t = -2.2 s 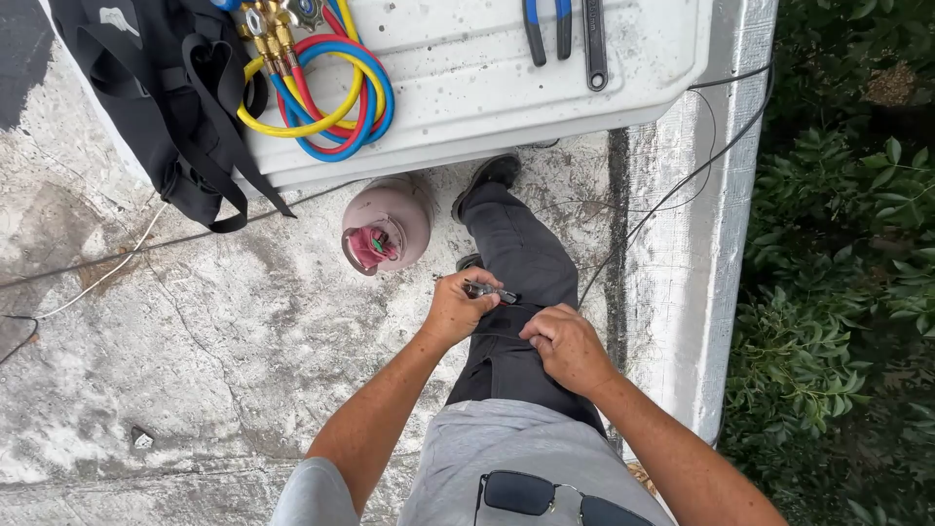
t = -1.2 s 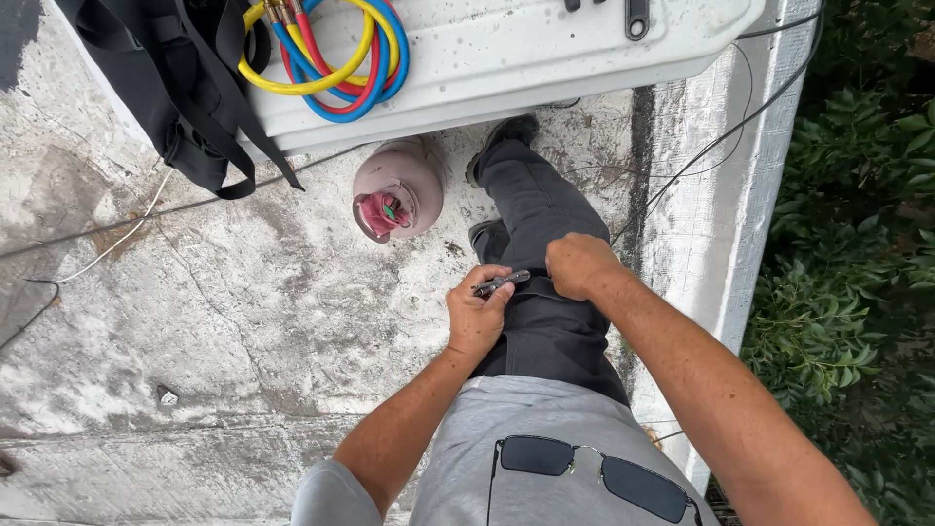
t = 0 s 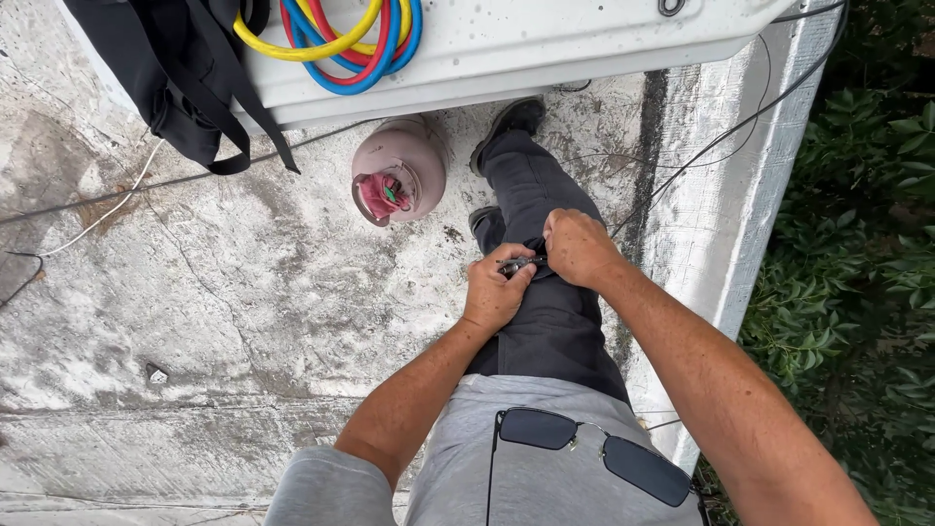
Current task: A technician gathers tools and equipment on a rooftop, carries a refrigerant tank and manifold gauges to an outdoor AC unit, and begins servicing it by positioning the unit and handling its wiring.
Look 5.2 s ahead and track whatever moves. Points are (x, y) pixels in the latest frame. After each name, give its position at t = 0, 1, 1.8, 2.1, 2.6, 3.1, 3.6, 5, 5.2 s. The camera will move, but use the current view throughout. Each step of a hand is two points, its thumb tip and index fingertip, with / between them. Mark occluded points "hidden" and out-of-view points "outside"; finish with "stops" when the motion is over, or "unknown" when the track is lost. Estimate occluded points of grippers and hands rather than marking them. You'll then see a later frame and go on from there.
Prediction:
black adjustable wrench: (671, 6) (671, 6) (671, 6) (671, 6) (671, 6) outside outside hidden hidden
left hand: (532, 265)/(533, 252) (571, 290)/(557, 254) (536, 243)/(537, 242) (535, 227)/(526, 207) (525, 234)/(521, 239) (467, 241)/(479, 251) (476, 243)/(483, 244) (499, 280)/(472, 240) (497, 282)/(471, 242)
right hand: (547, 230)/(552, 236) (545, 237)/(554, 239) (557, 238)/(559, 242) (562, 255)/(561, 255) (575, 223)/(572, 221) outside outside (516, 261)/(522, 259) (505, 263)/(512, 250)

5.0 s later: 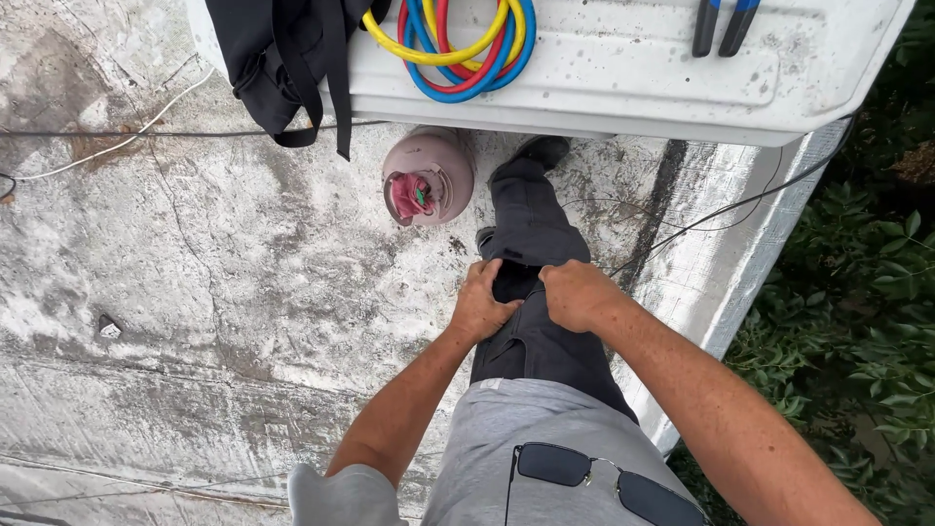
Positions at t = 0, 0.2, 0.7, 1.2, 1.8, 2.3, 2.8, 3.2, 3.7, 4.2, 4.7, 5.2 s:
blue-handled pliers: (725, 22) (725, 22) (725, 22) (725, 22) outside (577, 224) (520, 272) (512, 262) (531, 263) hidden hidden hidden
left hand: (521, 302)/(501, 258) (519, 303)/(500, 260) (510, 296)/(495, 250) (488, 289)/(486, 244) (493, 281)/(483, 236) (511, 283)/(497, 238) (511, 294)/(500, 250) (504, 294)/(492, 252) (502, 299)/(500, 255) (503, 297)/(500, 251) (491, 283)/(494, 248) (490, 277)/(487, 254)
right hand: (550, 288)/(552, 287) (539, 287)/(543, 276) (523, 272)/(529, 284) (575, 164)/(586, 142) outside (613, 237)/(602, 227) (519, 295)/(523, 280) (508, 292)/(503, 263) (520, 285)/(532, 265) (513, 280)/(517, 270) (523, 269)/(523, 257) (505, 278)/(505, 260)

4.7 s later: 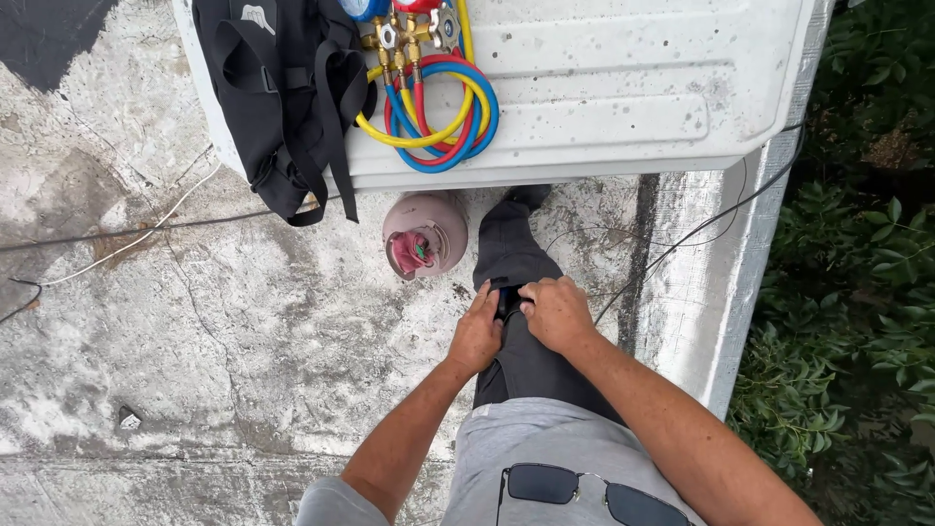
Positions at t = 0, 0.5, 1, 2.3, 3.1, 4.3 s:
left hand: (498, 322)/(496, 290) (496, 317)/(490, 296) (490, 300)/(487, 276) (497, 268)/(500, 270) (505, 298)/(494, 285) (484, 314)/(476, 302)
right hand: (525, 305)/(523, 294) (509, 316)/(507, 299) (541, 298)/(540, 279) (494, 304)/(493, 292) (511, 275)/(510, 268) (510, 286)/(509, 281)

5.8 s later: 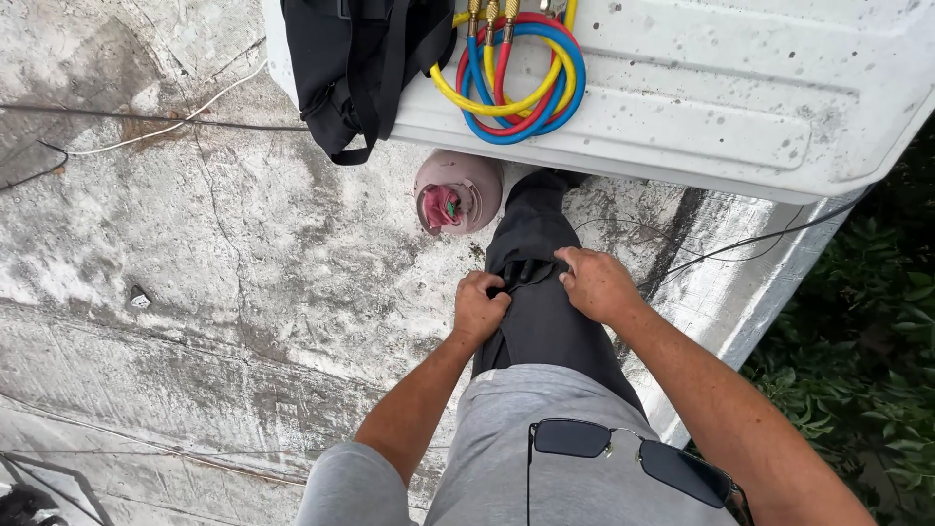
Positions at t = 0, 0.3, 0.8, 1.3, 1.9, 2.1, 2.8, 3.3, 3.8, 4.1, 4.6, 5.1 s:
black sling bag: (358, 58) (358, 58) (358, 58) (358, 58) (358, 58) (358, 58) (358, 58) (340, 4) (373, 9) outside outside (39, 23)
manifold gauge set with colored hoses: (511, 51) (511, 51) (511, 51) (511, 51) (511, 51) (511, 51) outside outside outside outside outside (538, 29)
left hand: (503, 296)/(502, 286) (502, 293)/(502, 290) (512, 273)/(525, 259) (494, 252)/(492, 247) (441, 301)/(435, 295) (392, 315)/(390, 312) (336, 262)/(336, 262) (382, 158)/(353, 134) (406, 177)/(405, 176) (398, 115)/(379, 125) (336, 119)/(324, 122) (121, 205)/(97, 177)
right hand: (564, 275)/(558, 255) (594, 286)/(593, 272) (591, 286)/(592, 270) (636, 328)/(639, 315) (532, 286)/(531, 262) (485, 180)/(496, 155) (441, 79)/(516, 13) (518, 93)/(570, 26) (520, 123)/(576, 19) (527, 150)/(560, 52) (518, 147)/(564, 54) (197, 132)/(197, 134)

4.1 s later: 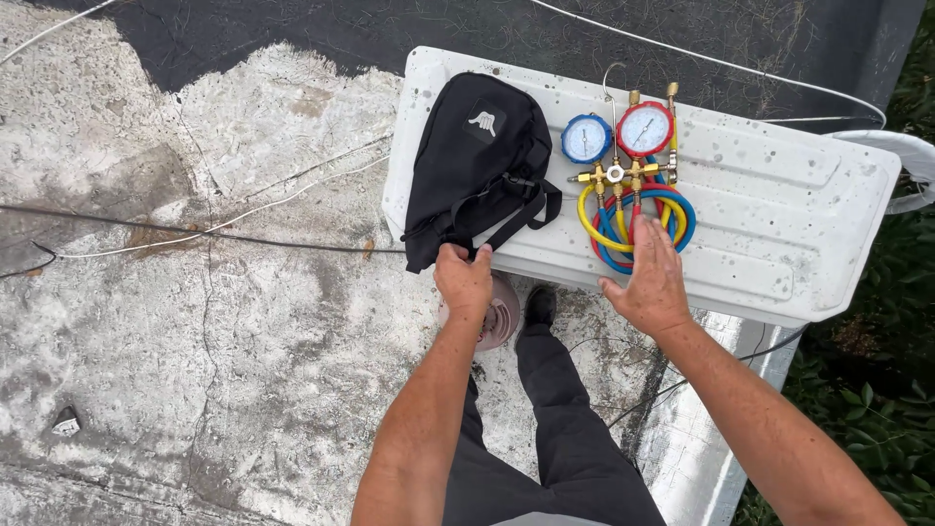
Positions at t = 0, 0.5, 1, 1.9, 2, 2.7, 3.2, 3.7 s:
black sling bag: (475, 164) (474, 163) (455, 182) (432, 437) (417, 492) outside outside outside
manifold gauge set with colored hoses: (628, 174) (625, 175) (623, 201) stops
left hand: (486, 249)/(467, 255) (450, 249)/(442, 251) (428, 305)/(433, 284) (42, 444)/outside outside unknown
right hand: (603, 281)/(637, 216) (603, 279)/(641, 218) (442, 255)/(446, 257) outside outside (616, 479)/outside (572, 521)/outside (535, 494)/(517, 454)

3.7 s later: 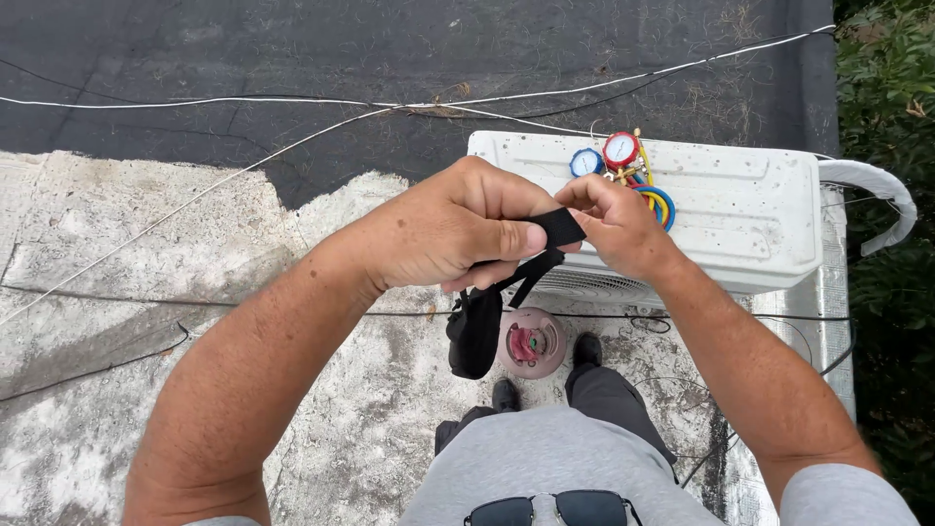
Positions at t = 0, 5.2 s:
black sling bag: (475, 330) (706, 406)
left hand: (536, 242)/(571, 246) (591, 319)/(589, 338)
right hand: (566, 213)/(555, 202) (647, 286)/(631, 298)

